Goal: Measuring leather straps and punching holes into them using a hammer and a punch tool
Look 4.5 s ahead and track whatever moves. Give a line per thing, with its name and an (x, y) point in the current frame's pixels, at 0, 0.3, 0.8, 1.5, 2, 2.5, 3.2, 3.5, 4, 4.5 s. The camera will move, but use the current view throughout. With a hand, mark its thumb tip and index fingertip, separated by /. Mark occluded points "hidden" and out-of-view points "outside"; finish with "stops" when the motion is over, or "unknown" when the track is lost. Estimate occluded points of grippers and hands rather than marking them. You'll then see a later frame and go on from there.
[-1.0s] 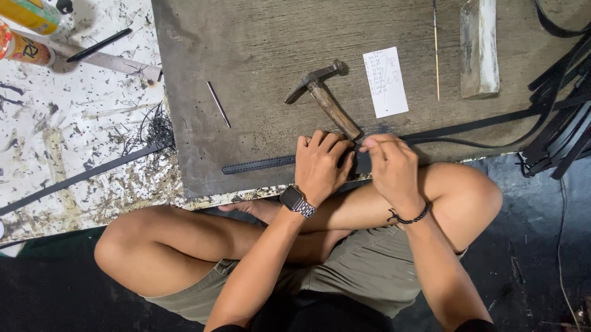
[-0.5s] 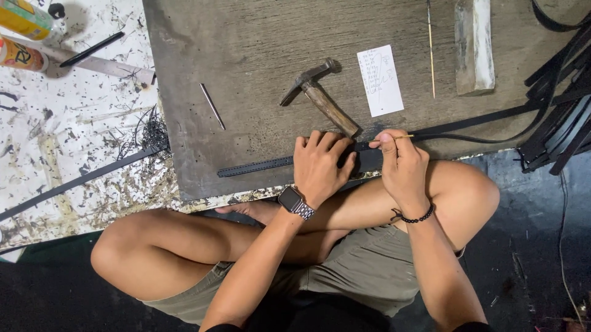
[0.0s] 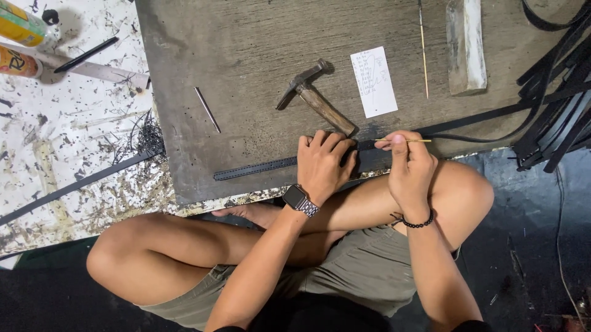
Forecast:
thin wooden marking stick: (404, 140) (392, 147) (386, 145) (405, 137) (422, 140) (398, 144) (400, 144) (455, 119) (386, 146) hidden
black leather strap with punched holes: (438, 136) (438, 136) (438, 136) (438, 136) (438, 136) (438, 136) (438, 136) (438, 136) (447, 147) (523, 23)
left hand: (354, 151)/(351, 144) (355, 151)/(352, 144) (356, 151)/(353, 144) (359, 153)/(356, 141) (362, 149)/(362, 141) (363, 149)/(362, 141) (363, 150)/(363, 142) (365, 149)/(364, 141) (375, 169)/(374, 164) (307, 166)/(308, 158)
right hand: (398, 136)/(384, 141) (380, 143)/(374, 146) (366, 142)/(366, 148) (395, 134)/(385, 140) (418, 134)/(404, 138) (385, 140)/(379, 144) (379, 139)/(377, 146) (443, 122)/(423, 142) (390, 154)/(386, 151) (541, 70)/(541, 69)

